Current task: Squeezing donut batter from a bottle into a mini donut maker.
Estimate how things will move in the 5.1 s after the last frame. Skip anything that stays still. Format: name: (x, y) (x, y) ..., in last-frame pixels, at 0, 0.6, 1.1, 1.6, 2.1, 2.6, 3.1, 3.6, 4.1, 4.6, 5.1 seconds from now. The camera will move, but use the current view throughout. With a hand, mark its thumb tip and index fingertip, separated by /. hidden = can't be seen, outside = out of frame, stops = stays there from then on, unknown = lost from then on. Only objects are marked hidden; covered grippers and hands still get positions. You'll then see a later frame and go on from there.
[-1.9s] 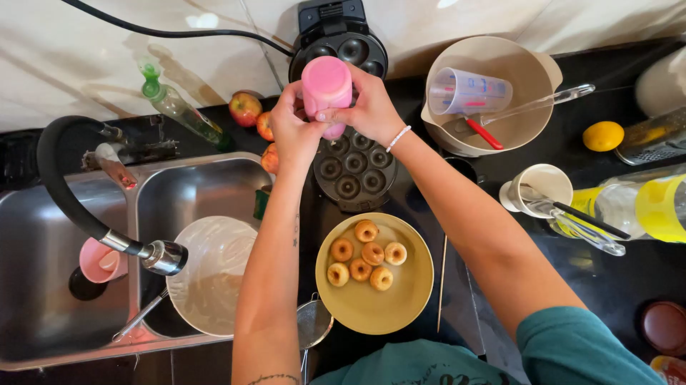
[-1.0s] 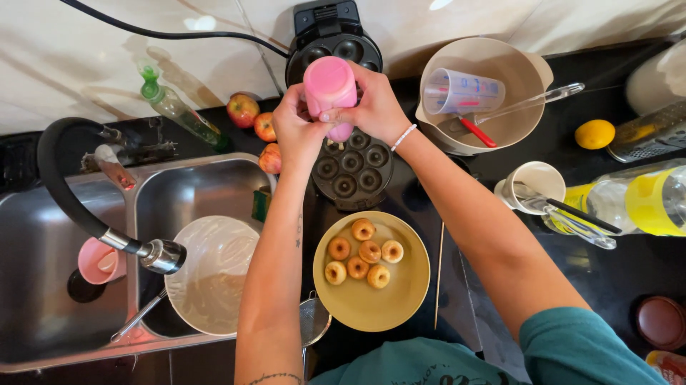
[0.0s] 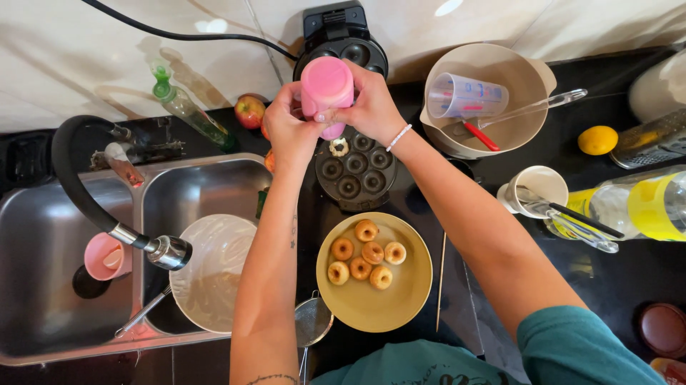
pink squeeze bottle: (327, 94) (335, 90) (336, 90) (332, 94) (328, 93) (330, 89) (335, 88) (336, 93) (330, 97) (336, 89) (349, 89)
left hand: (330, 111)/(312, 94) (339, 105)/(320, 89) (342, 107)/(322, 95) (337, 111)/(317, 99) (327, 111)/(313, 99) (326, 107)/(315, 95) (332, 107)/(320, 92) (337, 110)/(321, 100) (326, 116)/(315, 104) (331, 109)/(320, 92) (346, 107)/(332, 68)
right hand: (314, 118)/(321, 73) (320, 114)/(330, 72) (323, 117)/(328, 69) (319, 121)/(323, 71) (313, 120)/(320, 71) (313, 116)/(324, 70) (320, 116)/(330, 71) (322, 122)/(326, 72) (314, 123)/(320, 76) (321, 118)/(328, 71) (334, 109)/(344, 67)

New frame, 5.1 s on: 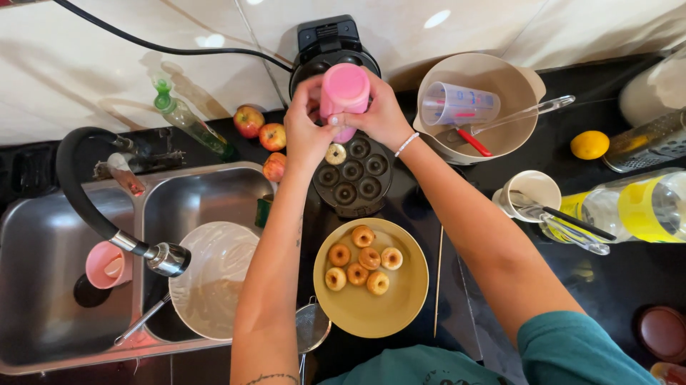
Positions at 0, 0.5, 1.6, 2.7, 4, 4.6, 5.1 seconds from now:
pink squeeze bottle: (344, 99) (368, 97) (364, 103) (372, 100) (369, 96) stops
left hand: (341, 117)/(327, 80) (363, 132)/(346, 86) (359, 116)/(346, 108) (367, 111)/(354, 108) (360, 106)/(350, 104) (357, 111)/(348, 107) (358, 112)/(347, 108)
right hand: (330, 120)/(339, 79) (353, 108)/(371, 74) (347, 120)/(359, 84) (354, 117)/(367, 83) (348, 116)/(364, 77) (349, 117)/(362, 82) (348, 118)/(360, 82)

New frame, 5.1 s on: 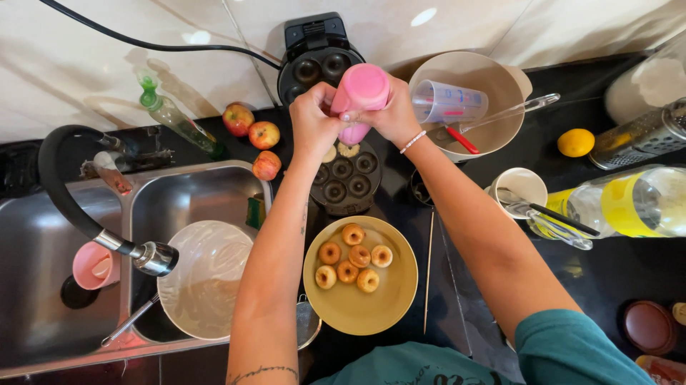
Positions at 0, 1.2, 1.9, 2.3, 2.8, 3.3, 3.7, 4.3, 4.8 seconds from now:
pink squeeze bottle: (360, 99) (362, 95) (359, 98) (359, 101) (358, 89) (342, 94) (349, 107) (368, 108) (367, 110)
left hand: (352, 111)/(342, 107) (352, 107)/(342, 104) (347, 110)/(339, 107) (352, 118)/(347, 98) (367, 114)/(332, 75) (357, 126)/(332, 79) (361, 136)/(334, 91) (379, 136)/(356, 95) (374, 131)/(357, 98)
right hand: (343, 118)/(354, 81) (342, 114)/(355, 82) (342, 116)/(355, 84) (339, 119)/(354, 84) (340, 99)/(361, 70) (339, 123)/(340, 72) (336, 139)/(338, 85) (352, 138)/(363, 89) (358, 134)/(366, 91)

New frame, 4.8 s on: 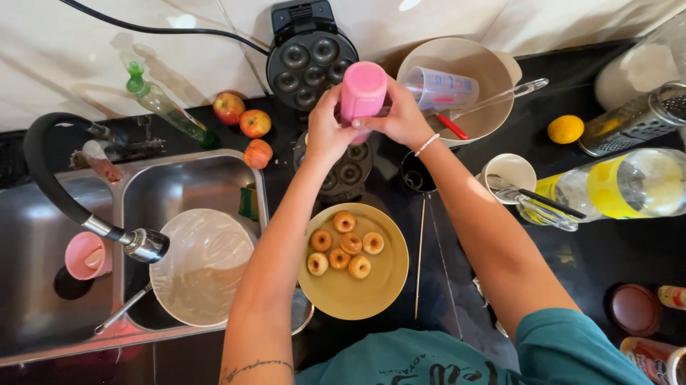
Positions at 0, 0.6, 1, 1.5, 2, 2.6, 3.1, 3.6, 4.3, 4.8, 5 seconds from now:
left hand: (370, 120)/(352, 86) (359, 118)/(349, 101) (359, 117)/(348, 103) (352, 122)/(344, 102) (353, 126)/(345, 106) (360, 129)/(352, 108) (366, 126)/(358, 106) (366, 119)/(358, 100) (356, 121)/(350, 102) (355, 127)/(348, 108) (357, 129)/(350, 110)
right hand: (353, 123)/(361, 79) (353, 118)/(358, 78) (351, 120)/(357, 78) (349, 116)/(356, 83) (349, 120)/(357, 91) (355, 122)/(364, 93) (361, 120)/(371, 89) (361, 115)/(371, 83) (352, 117)/(360, 87) (352, 122)/(360, 95) (354, 125)/(363, 98)

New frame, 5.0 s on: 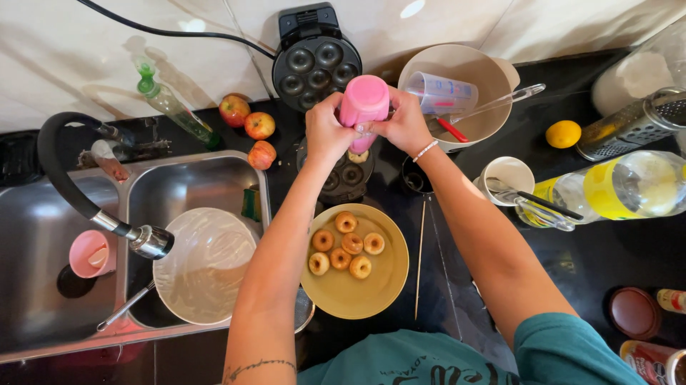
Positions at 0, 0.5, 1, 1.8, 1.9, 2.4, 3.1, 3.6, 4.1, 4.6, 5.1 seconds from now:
pink squeeze bottle: (363, 110) (374, 110) (374, 104) (365, 96) (364, 92) (335, 101) (331, 107) (336, 112) (335, 112) (337, 113) (343, 113)
left hand: (360, 130)/(353, 111) (370, 129)/(364, 110) (371, 122)/(364, 103) (366, 117)/(352, 77) (376, 123)/(352, 79) (359, 121)/(323, 92) (344, 138)/(318, 102) (334, 132)/(327, 116) (329, 131)/(327, 118) (330, 131)/(328, 121) (338, 131)/(333, 123)
right hand: (357, 126)/(366, 99) (367, 125)/(376, 99) (365, 117)/(375, 87) (355, 117)/(365, 73) (352, 114)/(365, 71) (334, 134)/(344, 93) (327, 135)/(329, 90) (325, 132)/(334, 97) (325, 131)/(333, 99) (326, 132)/(336, 103) (337, 131)/(343, 103)

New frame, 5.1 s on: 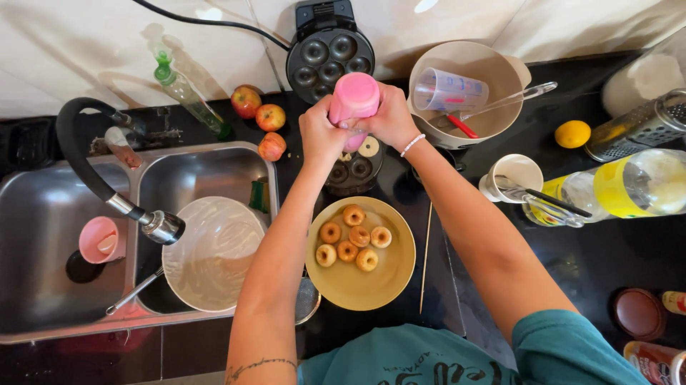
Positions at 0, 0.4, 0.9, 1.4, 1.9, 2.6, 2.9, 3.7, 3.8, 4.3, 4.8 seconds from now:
pink squeeze bottle: (354, 107) (358, 104) (357, 99) (351, 98) (347, 103) (355, 106) (361, 101) (351, 97) (350, 97) (350, 105) (353, 93)
left hand: (347, 125)/(343, 117) (353, 120)/(349, 111) (349, 114)/(346, 106) (342, 114)/(341, 105) (340, 118)/(337, 109) (351, 121)/(345, 112) (355, 117)/(351, 108) (345, 109)/(342, 102) (344, 111)/(341, 103) (344, 121)/(339, 112) (364, 138)/(325, 89)
right hand: (347, 125)/(354, 97) (351, 121)/(358, 92) (348, 116)/(356, 87) (343, 116)/(350, 88) (336, 121)/(345, 94) (347, 123)/(354, 96) (352, 117)/(358, 90) (345, 113)/(354, 90) (343, 114)/(352, 90) (340, 123)/(348, 94) (336, 110)/(361, 81)

